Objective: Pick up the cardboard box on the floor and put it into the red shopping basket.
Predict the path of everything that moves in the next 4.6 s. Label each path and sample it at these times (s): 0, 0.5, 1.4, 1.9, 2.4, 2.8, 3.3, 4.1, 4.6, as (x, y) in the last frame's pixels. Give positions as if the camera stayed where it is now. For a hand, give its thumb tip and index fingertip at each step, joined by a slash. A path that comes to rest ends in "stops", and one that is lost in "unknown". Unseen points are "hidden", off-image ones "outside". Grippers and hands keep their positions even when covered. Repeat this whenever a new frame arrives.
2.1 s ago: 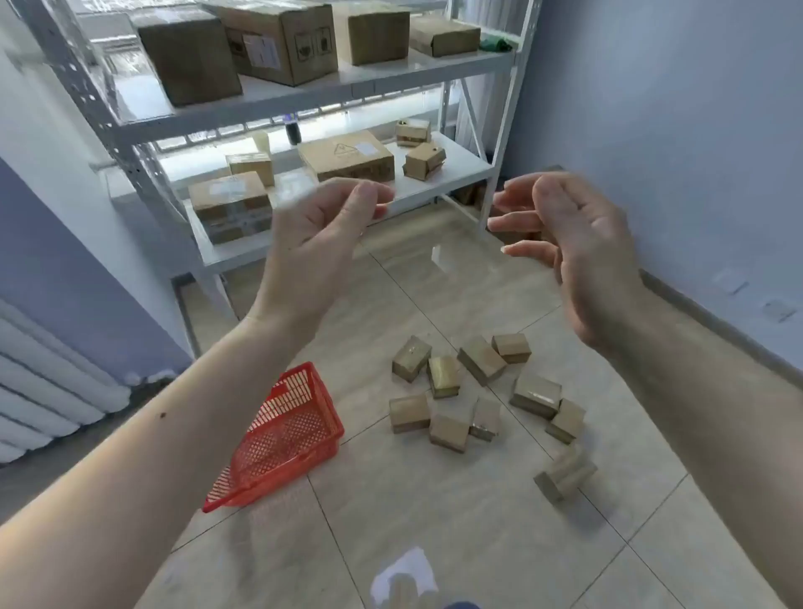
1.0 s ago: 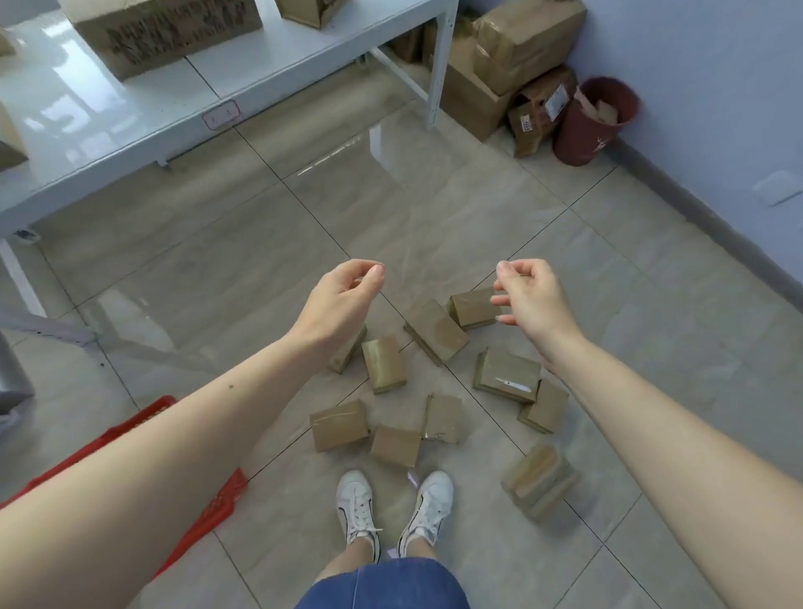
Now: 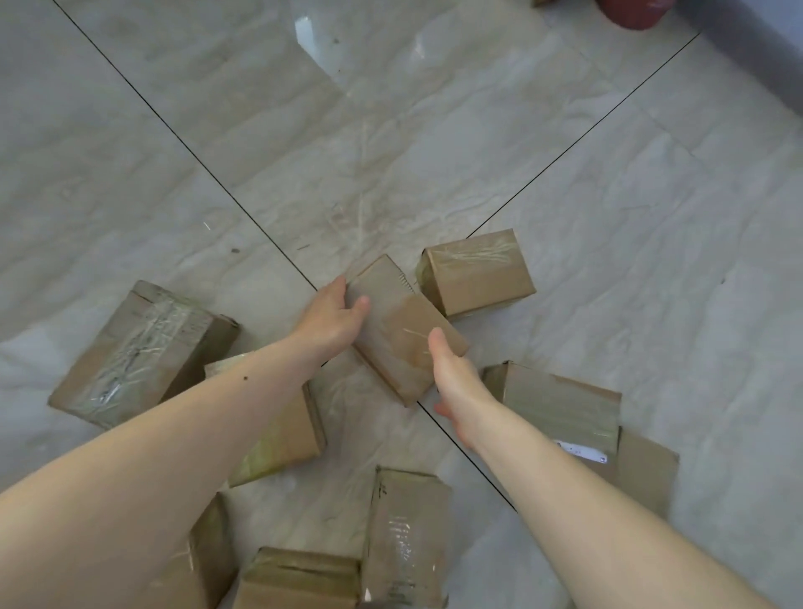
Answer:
cardboard box with brown tape patch: (401, 326) (392, 290) hidden hidden hidden hidden outside hidden hidden
left hand: (364, 294)/(354, 294) (302, 264)/(292, 253) unknown
right hand: (436, 326)/(437, 347) (482, 294)/(491, 290) unknown

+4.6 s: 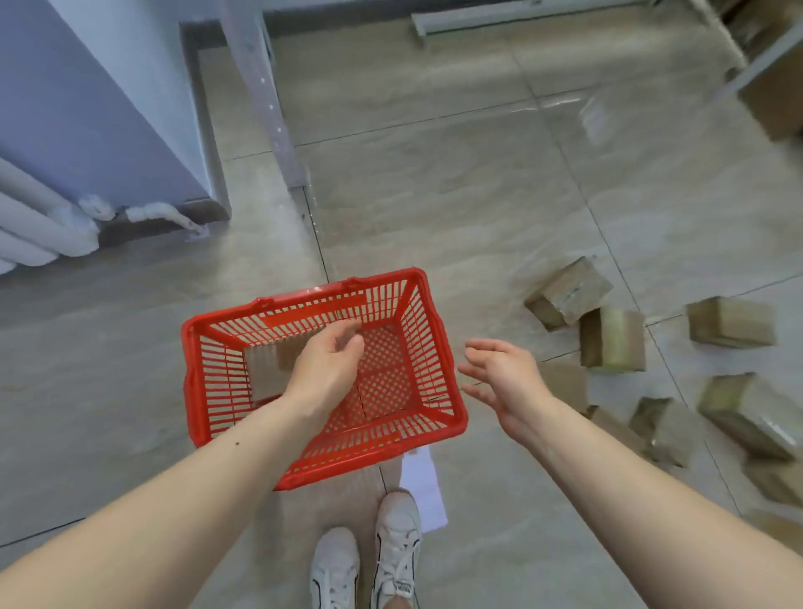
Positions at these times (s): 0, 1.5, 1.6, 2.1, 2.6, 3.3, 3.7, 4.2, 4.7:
cardboard box with white label strip: (753, 414) (753, 414) (753, 414) (753, 414) (757, 416) (795, 404) outside outside outside
left hand: (359, 334)/(364, 317) outside outside outside (796, 404)/(769, 388) outside/(799, 374) outside outside outside
right hand: (470, 358)/(464, 348) outside outside outside outside/(802, 434) outside outside outside outside

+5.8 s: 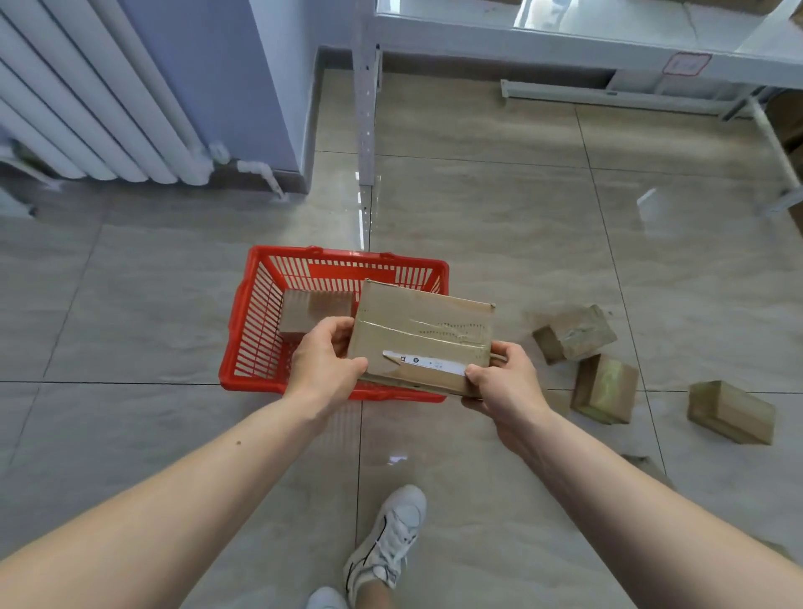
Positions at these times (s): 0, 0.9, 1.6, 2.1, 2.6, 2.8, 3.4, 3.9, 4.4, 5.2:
cardboard box with white label strip: (420, 339) (392, 302) (386, 316) stops
left hand: (363, 368)/(360, 325) (354, 309)/(357, 295) (364, 321)/(358, 314) (372, 299)/(369, 296) (428, 263)/(424, 265) (455, 273)/(455, 275) (648, 464)/(647, 460) outside outside outside
right hand: (472, 368)/(480, 344) (417, 312)/(427, 300) (402, 322)/(411, 316) (407, 305)/(413, 302) (470, 295)/(471, 294) (504, 315)/(499, 312) (685, 539)/(675, 524) outside outside outside

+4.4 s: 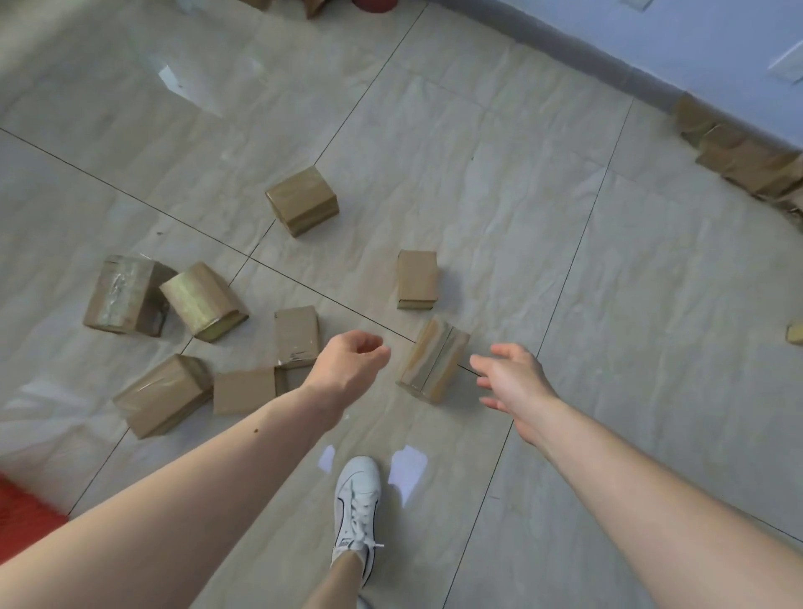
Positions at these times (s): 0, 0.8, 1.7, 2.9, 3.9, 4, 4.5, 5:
long taped cardboard box: (434, 359) (433, 359) (377, 300) outside outside outside outside outside
left hand: (387, 344)/(385, 340) (416, 361)/(397, 362) (323, 305)/(310, 313) outside outside outside outside outside
right hand: (471, 357)/(487, 344) (457, 328)/(464, 319) (402, 247)/(423, 271) outside outside outside outside outside

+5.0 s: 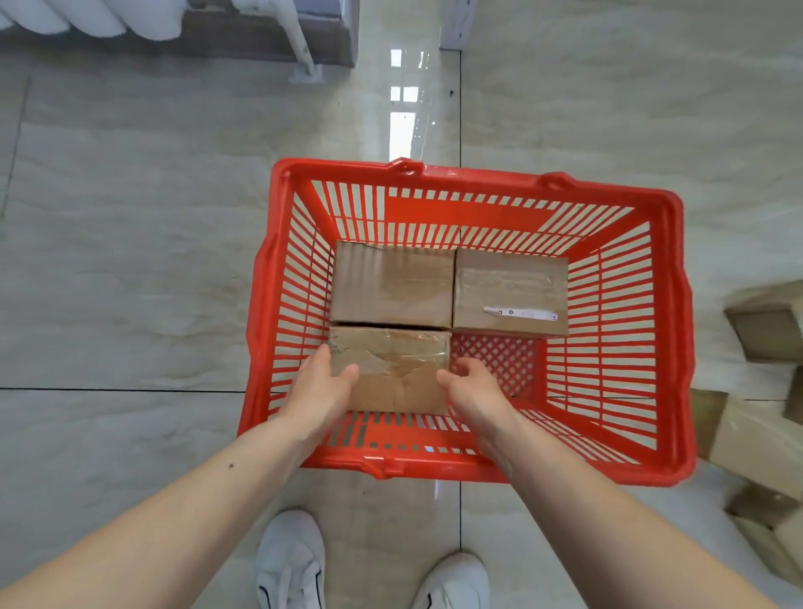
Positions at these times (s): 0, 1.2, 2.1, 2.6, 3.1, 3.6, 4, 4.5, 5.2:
long taped cardboard box: (389, 370) (374, 363) stops
torn cardboard box: (768, 323) (768, 323) (768, 323) (768, 323) (796, 320) outside outside outside (663, 383)
left hand: (353, 359)/(335, 340) outside outside outside outside outside outside outside (661, 395)/(599, 387)
right hand: (440, 374)/(455, 363) outside outside outside outside outside outside outside outside/(779, 377)

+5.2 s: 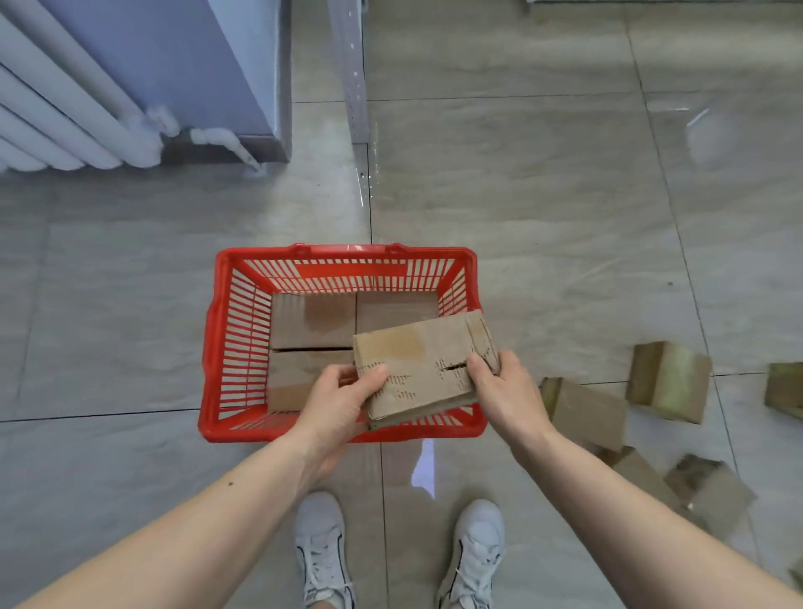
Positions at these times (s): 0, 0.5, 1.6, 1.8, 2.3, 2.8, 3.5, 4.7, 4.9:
torn cardboard box: (425, 367) (409, 371) stops
cardboard box with clear tape: (585, 413) (585, 413) (585, 413) (585, 413) (585, 413) (588, 413) (587, 393) (437, 341) (388, 322)
left hand: (385, 370)/(375, 370) (371, 373)/(375, 368) (425, 355)/(416, 347) (490, 353)/(488, 355) (599, 390)/(583, 387) (597, 391)/(572, 381) (598, 377)/(578, 369) (421, 340)/(399, 342) (341, 335)/(321, 330)
right hand: (471, 351)/(474, 358) (442, 374)/(456, 378) (489, 389)/(503, 381) (560, 418)/(573, 407) (673, 438)/(682, 436) (642, 420)/(649, 412) (639, 392)/(638, 399) (494, 342)/(501, 331) (423, 321)/(433, 315)

